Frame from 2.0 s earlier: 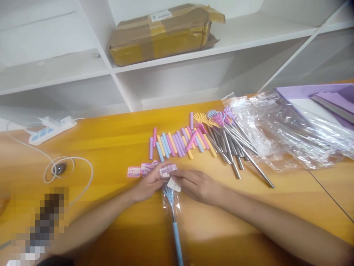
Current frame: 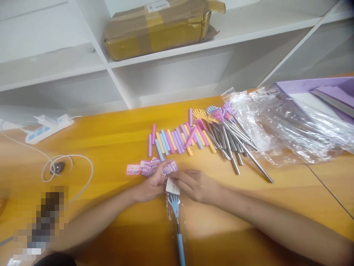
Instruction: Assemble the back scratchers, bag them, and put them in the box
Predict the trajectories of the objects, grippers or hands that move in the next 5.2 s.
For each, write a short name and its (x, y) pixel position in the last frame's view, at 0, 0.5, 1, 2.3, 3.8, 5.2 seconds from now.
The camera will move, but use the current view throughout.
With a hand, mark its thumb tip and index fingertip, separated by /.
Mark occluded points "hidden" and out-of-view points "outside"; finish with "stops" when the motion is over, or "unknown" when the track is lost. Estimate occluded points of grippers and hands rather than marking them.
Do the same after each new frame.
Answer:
blue back scratcher in clear bag: (178, 223) (174, 219) (168, 216) (176, 225) (177, 222) (169, 222)
pink label card: (173, 187) (181, 183) (178, 196) (180, 173) (169, 175) (165, 176)
left hand: (173, 186)/(171, 159) (167, 175)/(170, 166) (165, 170)/(166, 174) (162, 174)/(163, 186) (162, 168)/(168, 162) (156, 162)/(160, 154)
right hand: (178, 182)/(176, 182) (177, 185)/(178, 180) (178, 196)/(172, 191) (177, 179)/(173, 179) (181, 175)/(171, 171) (177, 180)/(170, 169)

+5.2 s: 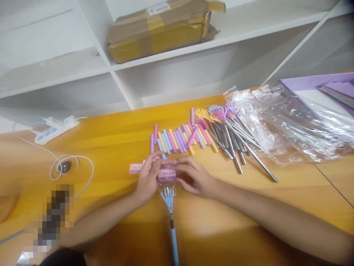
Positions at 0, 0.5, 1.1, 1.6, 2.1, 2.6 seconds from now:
blue back scratcher in clear bag: (171, 219) (174, 220) (183, 216) (178, 213) (173, 213) (171, 211)
pink label card: (167, 175) (170, 179) (179, 175) stops
left hand: (158, 161)/(162, 153) (161, 162)/(166, 157) (176, 183)/(184, 183) (173, 178)/(182, 183) (172, 178)/(179, 186) (172, 177)/(177, 186)
right hand: (179, 179)/(172, 168) (177, 186)/(165, 178) (183, 171)/(179, 166) (182, 178)/(175, 172) (182, 184)/(176, 177) (186, 185)/(188, 180)

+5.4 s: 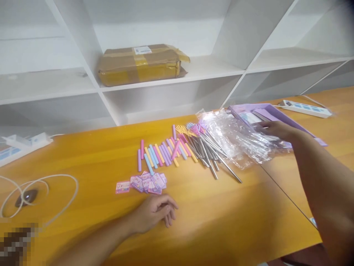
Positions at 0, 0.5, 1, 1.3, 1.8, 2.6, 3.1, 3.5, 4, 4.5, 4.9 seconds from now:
blue-claw telescopic back scratcher: hidden hidden hidden hidden (208, 141) (204, 143) (172, 193) (154, 193) (150, 205) (148, 204) (63, 156)
blue handle grip: (149, 164) (149, 164) (149, 164) (149, 164) (149, 164) (149, 164) (149, 164) (149, 164) (143, 165) (148, 156) (180, 165)
pink-claw extended back scratcher: (218, 157) (218, 157) (218, 157) (218, 157) (218, 157) (227, 159) (234, 175) stops
left hand: (172, 206)/(176, 211) (171, 209)/(176, 217) (170, 213)/(176, 218) (170, 212)/(175, 219) (170, 214)/(175, 219) (169, 214)/(175, 220) (171, 207)/(174, 204) (163, 199)/(168, 206) (166, 209)/(171, 215) (162, 209)/(169, 215) (78, 149)/(88, 155)

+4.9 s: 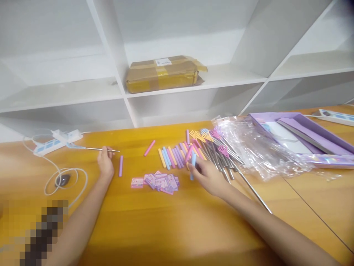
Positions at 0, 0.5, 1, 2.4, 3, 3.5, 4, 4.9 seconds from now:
blue-claw telescopic back scratcher: (94, 149) (133, 136) (147, 138) (154, 165) (165, 166) (185, 174) (181, 176) (179, 178)
blue handle grip: (192, 167) (197, 167) (199, 166) (182, 185) (169, 181) (158, 178) (151, 183) (153, 194)
purple handle grip: (121, 166) (145, 158) (160, 160) (160, 156) stops
pink handle grip: (150, 148) (150, 148) (162, 149) stops
left hand: (105, 144)/(111, 150) (143, 133)/(145, 139) (155, 134)/(158, 141) (165, 167)/(169, 180) (183, 181)/(185, 190) (165, 181)/(161, 189) (152, 187)/(166, 177) (148, 157)/(149, 162)
right hand: (189, 164)/(192, 171) (193, 165)/(197, 170) (196, 162)/(198, 169) (183, 186)/(177, 190) (182, 188)/(177, 196) (209, 158)/(187, 169) (192, 168)/(197, 172) (197, 166)/(197, 178)

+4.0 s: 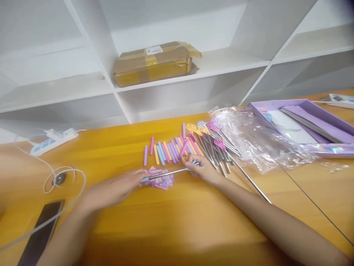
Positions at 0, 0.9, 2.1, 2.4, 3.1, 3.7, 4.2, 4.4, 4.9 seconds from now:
blue-claw telescopic back scratcher: (173, 172) (171, 173) (180, 158) (176, 161) (172, 165) (175, 173) (175, 180) (175, 182) (166, 164)
blue handle grip: (143, 180) (144, 190) (147, 160) (144, 159) (144, 164) (157, 173) (164, 181) (165, 182) (149, 163)
left hand: (142, 184)/(156, 174) (137, 154)/(139, 159) (150, 161)/(153, 156) (144, 160)/(150, 154) (136, 164)/(148, 161) (150, 173)/(162, 170) (159, 179)/(168, 177) (161, 182)/(169, 179) (150, 164)/(153, 160)
right hand: (185, 163)/(191, 167) (189, 162)/(190, 173) (202, 154)/(196, 168) (197, 156)/(195, 168) (192, 156)/(195, 170) (188, 163)/(194, 176) (186, 170)/(193, 185) (186, 170)/(192, 186) (181, 171)/(181, 158)

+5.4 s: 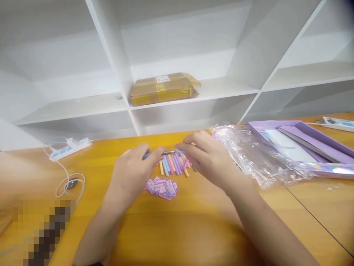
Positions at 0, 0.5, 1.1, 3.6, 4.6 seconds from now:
blue-claw telescopic back scratcher: (168, 152) (171, 153) (175, 153) (194, 126) (170, 152)
blue handle grip: (147, 155) (153, 154) hidden (121, 136) (157, 153)
left hand: (156, 155)/(160, 149) (158, 154)/(166, 150) (166, 156)/(169, 154) (129, 139)/(123, 135) (161, 152)/(159, 153)
right hand: (186, 150)/(177, 147) (183, 156)/(181, 153) (185, 151)/(189, 154) (250, 120)/(249, 122) (191, 154)/(186, 153)

